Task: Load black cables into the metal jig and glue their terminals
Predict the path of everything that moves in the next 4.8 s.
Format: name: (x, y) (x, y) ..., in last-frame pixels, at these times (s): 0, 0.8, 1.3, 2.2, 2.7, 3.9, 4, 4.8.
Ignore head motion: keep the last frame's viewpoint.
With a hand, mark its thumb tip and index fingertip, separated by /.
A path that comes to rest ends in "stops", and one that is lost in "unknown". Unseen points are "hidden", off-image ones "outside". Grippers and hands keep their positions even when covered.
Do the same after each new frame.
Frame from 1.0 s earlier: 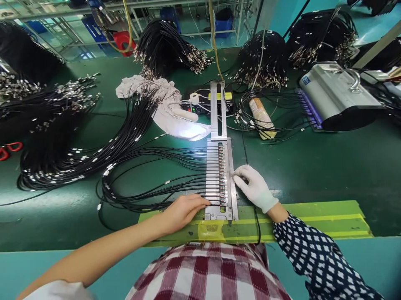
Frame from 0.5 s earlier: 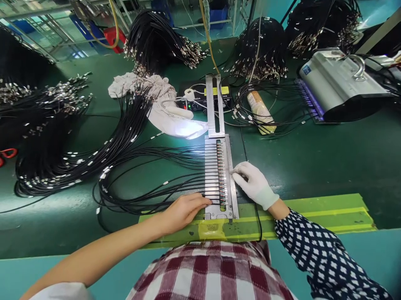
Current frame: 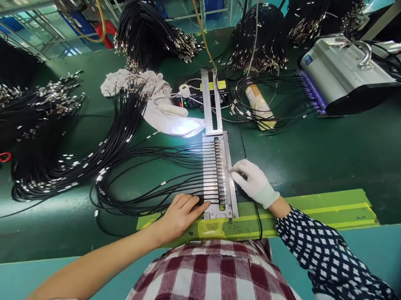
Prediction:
glue syringe with green cap: hidden hidden hidden (264, 74) (216, 80) (361, 172) (347, 172) (382, 143)
tape-wrapped yellowish syringe sleeve: (261, 107) (261, 107) (261, 107) (253, 116) (158, 163) (256, 194) (254, 203) (269, 106)
small bunch of black cables: (254, 117) (254, 117) (254, 117) (355, 103) (367, 89) (270, 137) stops
left hand: (193, 211)/(208, 204) (216, 210)/(222, 207) (228, 191)/(226, 194) (251, 125)/(252, 100) (117, 181)/(157, 148) (210, 232)/(258, 217) (215, 235)/(258, 206) (277, 122)/(272, 105)
right hand: (233, 172)/(231, 175) (247, 112)/(241, 117) (262, 105)/(247, 110) outside/(397, 100) outside (386, 177)/(297, 151) (355, 158)/(293, 156) outside/(374, 126)

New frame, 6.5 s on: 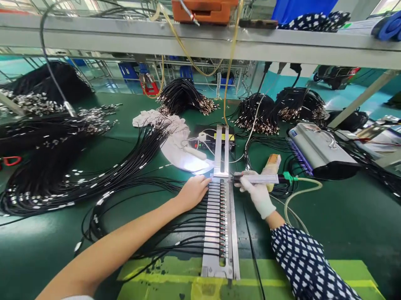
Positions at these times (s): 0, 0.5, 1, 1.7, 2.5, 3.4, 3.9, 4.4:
glue syringe with green cap: (262, 179) (258, 190) (256, 194) (254, 196) (254, 197) (254, 195) (254, 198) (255, 199)
right hand: (240, 178)/(242, 174) (237, 184)/(238, 181) (234, 188)/(235, 183) (231, 190)/(232, 183) (233, 190)/(233, 185) (232, 188)/(233, 183) (232, 192)/(232, 186) (232, 192)/(232, 187)

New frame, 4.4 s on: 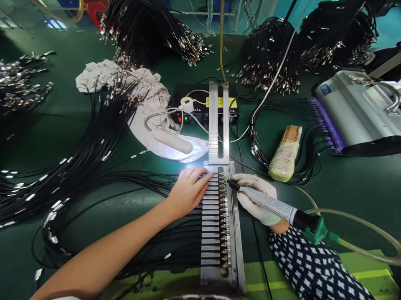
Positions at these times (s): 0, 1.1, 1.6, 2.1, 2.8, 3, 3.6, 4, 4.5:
glue syringe with green cap: (273, 206) (278, 218) (273, 212) (275, 214) (275, 212) (281, 220) (276, 220) stops
right hand: (237, 192)/(237, 186) (239, 199)/(240, 193) (236, 197)/(238, 191) (237, 198)/(238, 194) (238, 194)/(238, 190) (240, 199)/(242, 192) (237, 202)/(239, 197) stops

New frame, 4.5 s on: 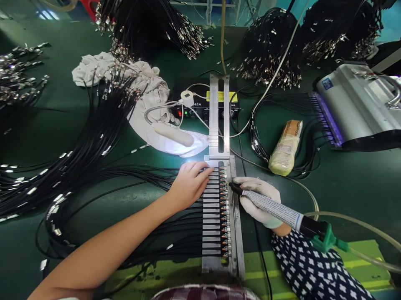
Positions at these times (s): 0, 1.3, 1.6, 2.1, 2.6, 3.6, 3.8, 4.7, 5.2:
glue syringe with green cap: (278, 211) (279, 219) (280, 220) (278, 217) (291, 230) (282, 228) (282, 227) (285, 238) (283, 234)
right hand: (240, 195)/(241, 190) (239, 201)/(240, 196) (240, 201)/(241, 197) (239, 199)/(241, 195) (245, 206)/(246, 200) (241, 208)/(241, 204) (242, 207)/(242, 203) (242, 214)/(243, 209) (240, 214)/(242, 207)

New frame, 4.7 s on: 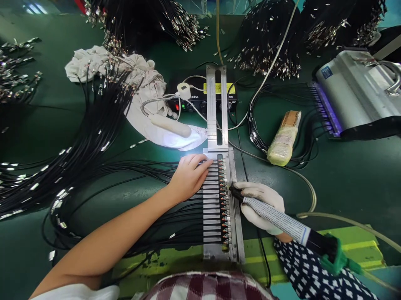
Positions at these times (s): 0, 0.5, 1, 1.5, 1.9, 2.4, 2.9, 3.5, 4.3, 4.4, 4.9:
glue syringe with green cap: (283, 223) (280, 220) (281, 221) (280, 218) (289, 232) (282, 226) (283, 228) (282, 228) (284, 234) stops
right hand: (241, 202)/(242, 197) (240, 203)/(241, 196) (241, 203)/(241, 197) (240, 200)/(240, 194) (244, 210)/(244, 203) (240, 207)/(240, 201) (242, 210)/(242, 204) (242, 208)/(242, 201) (241, 212)/(241, 206) (241, 212)/(241, 206) (243, 214)/(242, 209)

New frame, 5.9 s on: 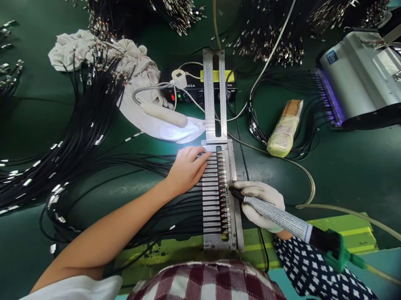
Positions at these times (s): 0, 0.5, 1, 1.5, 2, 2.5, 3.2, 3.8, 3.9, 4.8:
glue syringe with green cap: (284, 221) (288, 236) (286, 233) (287, 235) (287, 233) (298, 243) (289, 240) (290, 242) (290, 241) (292, 252)
right hand: (241, 203)/(242, 196) (243, 213)/(243, 206) (243, 211)/(242, 204) (245, 213)/(243, 206) (244, 210)/(243, 204) (247, 216)/(247, 207) (245, 216)/(244, 210) (245, 217)/(244, 212) (245, 216)/(244, 211) (246, 223)/(245, 218)

